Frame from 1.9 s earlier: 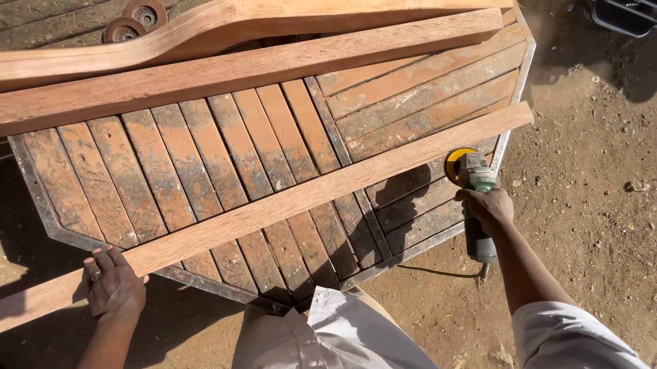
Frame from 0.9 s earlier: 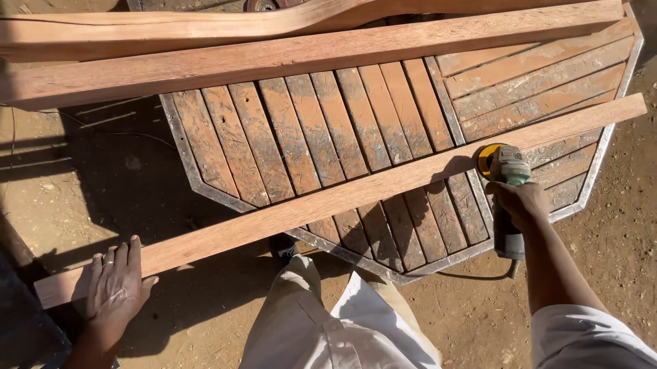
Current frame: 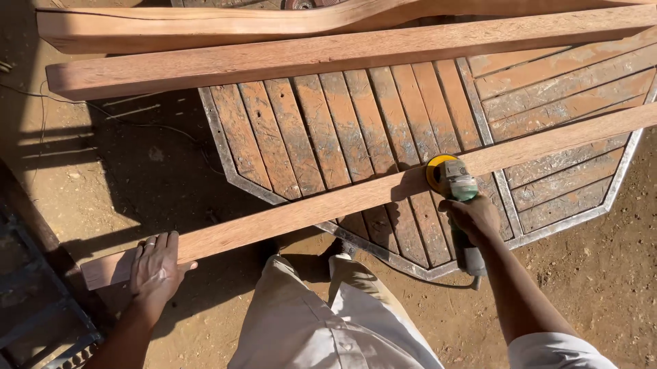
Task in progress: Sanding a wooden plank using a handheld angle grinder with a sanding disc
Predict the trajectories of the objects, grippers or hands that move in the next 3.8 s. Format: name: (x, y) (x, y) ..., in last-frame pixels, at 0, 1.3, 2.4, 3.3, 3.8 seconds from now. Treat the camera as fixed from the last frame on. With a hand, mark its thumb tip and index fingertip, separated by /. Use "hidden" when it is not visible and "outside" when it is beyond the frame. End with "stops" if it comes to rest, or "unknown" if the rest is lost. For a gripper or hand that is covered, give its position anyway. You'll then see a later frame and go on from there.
green angle grinder with yellow disc: (462, 200) (389, 245) (333, 239) (393, 270) (354, 229)
long thin straight wooden plank: (385, 191) (405, 177) (391, 179) (417, 167) (392, 159)
left hand: (194, 264)/(174, 232) (137, 218)/(153, 219) (99, 203)/(162, 218) (166, 200)/(159, 218) (117, 213)/(155, 228)
right hand: (441, 208)/(456, 209) (359, 244)/(390, 252) (310, 247)/(333, 239) (367, 261)/(399, 275) (332, 235)/(357, 238)

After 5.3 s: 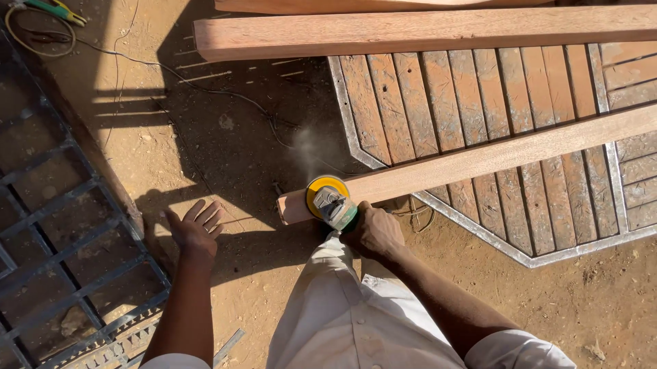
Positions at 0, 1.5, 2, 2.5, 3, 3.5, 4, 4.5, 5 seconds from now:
green angle grinder with yellow disc: (346, 217) (627, 183) (490, 181) outside (625, 214) (572, 204) (515, 186) outside (550, 186)
long thin straight wooden plank: (534, 148) (566, 144) (560, 140) (527, 150) (489, 167) (433, 183) (421, 187) (460, 177) (485, 172)
left hand: (166, 208)/(203, 201) (379, 209)/(372, 168) (364, 207)/(344, 166) (480, 177)/(489, 137) (432, 203)/(431, 171) (372, 217)/(361, 184) (352, 220)/(345, 185) (384, 213)/(380, 176) (397, 214)/(396, 169)
right hand: (363, 226)/(365, 214) (600, 182)/(609, 186) (489, 198)/(498, 181) outside (610, 217)/(611, 218) (553, 210)/(556, 204) (505, 202)/(513, 185) (651, 172)/outside (552, 202)/(556, 192)

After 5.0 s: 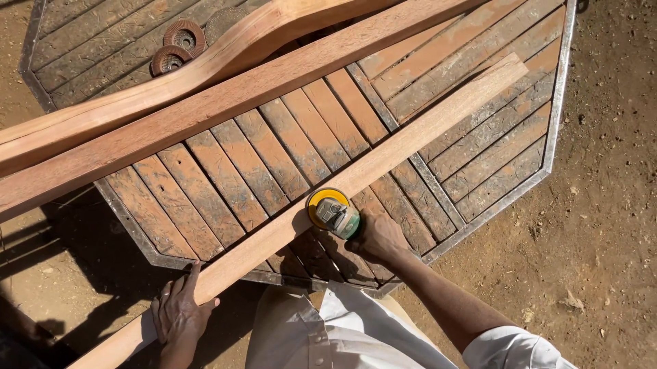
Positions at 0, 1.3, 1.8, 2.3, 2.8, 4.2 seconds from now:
green angle grinder with yellow disc: (348, 223) (535, 135) (456, 236) (468, 270) (551, 180) (422, 207)
long thin straight wooden plank: (262, 244) (276, 237) (253, 265) (243, 274) (262, 261) (267, 258)
left hand: (216, 305)/(195, 262) (305, 245)/(290, 205) (296, 250)/(302, 211) (299, 263)/(298, 217) (318, 243)/(310, 195) (323, 242)/(308, 195)
right hand: (352, 241)/(358, 226) (509, 139)/(538, 144) (427, 237)/(450, 236) (440, 273)/(462, 274) (528, 180)/(545, 180) (429, 228)/(431, 209)

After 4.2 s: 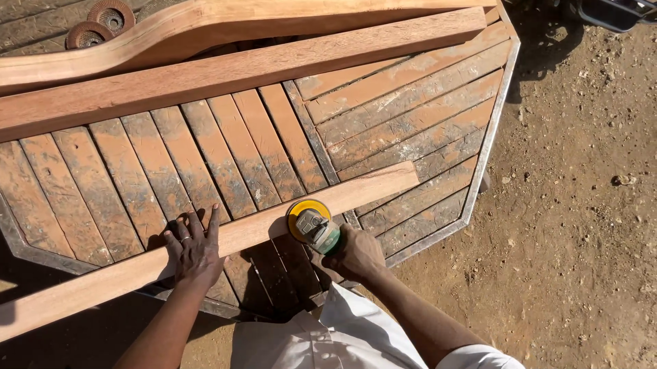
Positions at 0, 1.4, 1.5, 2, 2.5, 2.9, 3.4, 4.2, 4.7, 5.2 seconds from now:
green angle grinder with yellow disc: (328, 239) (461, 265) (467, 257) (347, 239) (472, 218) (461, 215) (362, 217) (318, 238) (496, 200) (372, 242)
long thin straight wooden plank: (149, 269) (158, 249) (170, 250) (164, 253) (181, 249) (171, 246) stops
left hand: (225, 258)/(214, 206) (254, 239)/(247, 196) (269, 240)/(263, 199) (221, 260)/(191, 210) (212, 255)/(191, 220) (211, 254)/(188, 218) (209, 255)/(189, 217) (208, 255)/(188, 219) stops
right hand: (329, 262)/(338, 243) (441, 260)/(455, 268) (443, 252)/(461, 258) (337, 258)/(353, 244) (453, 218)/(463, 224) (440, 217)/(459, 227) (358, 237)/(366, 219) (341, 238)/(339, 235) (477, 199)/(492, 208) (367, 256)/(378, 239)

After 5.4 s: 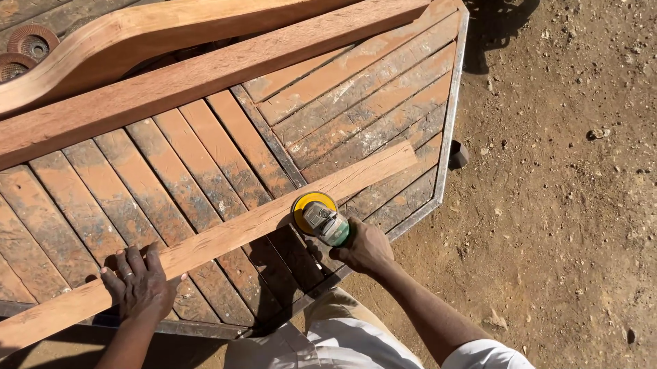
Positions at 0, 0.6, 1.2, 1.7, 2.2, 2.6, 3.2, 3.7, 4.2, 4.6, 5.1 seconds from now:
green angle grinder with yellow disc: (339, 233) (378, 202) (365, 235) (219, 282) (348, 231) (264, 246) (326, 222) (212, 281) (353, 222) (274, 244) (323, 232)
long thin straight wooden plank: (139, 274) (135, 278) (122, 287) (122, 291) (122, 290) (127, 286) (126, 287) (128, 286) (131, 285) (126, 286) (133, 284)
left hand: (183, 279)/(152, 244) (185, 276)/(156, 242) (30, 351)/outside (92, 333)/(60, 299) (84, 331)/(51, 297) (87, 329)/(51, 293) (87, 328)/(59, 296) stops
right hand: (335, 250)/(347, 234) (354, 217)/(378, 210) (343, 238)/(364, 247) (209, 308)/(228, 281) (326, 234)/(349, 238) (247, 265)/(272, 249) (306, 227)/(326, 235) (220, 292)/(230, 281) (331, 228)/(366, 221) (263, 266)/(291, 243) (301, 243)/(322, 239)

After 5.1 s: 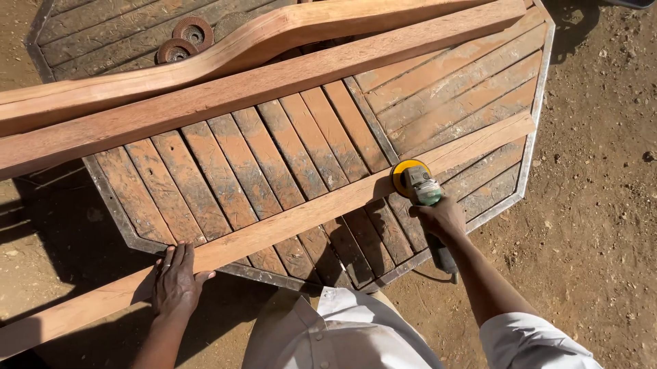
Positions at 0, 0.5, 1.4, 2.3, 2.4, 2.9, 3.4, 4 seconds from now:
green angle grinder with yellow disc: (430, 204) (371, 223) (460, 211) (453, 188) (407, 201) (347, 224) (346, 223) (431, 188)
long thin straight wooden plank: (243, 243) (244, 240) (250, 239) (310, 217) (315, 215) (323, 210) stops
left hand: (210, 274)/(189, 244) (210, 273)/(187, 242) (216, 272)/(204, 246) (179, 322)/(153, 290) (181, 322)/(154, 289) (182, 320)/(158, 289) (183, 320)/(160, 289) (182, 320)/(161, 295)
right hand: (410, 212)/(426, 212) (363, 241)/(378, 221) (441, 218)/(459, 207) (434, 200)/(448, 199) (393, 216)/(411, 210) (334, 240)/(347, 227) (338, 245)/(352, 230) (409, 192)/(429, 195)

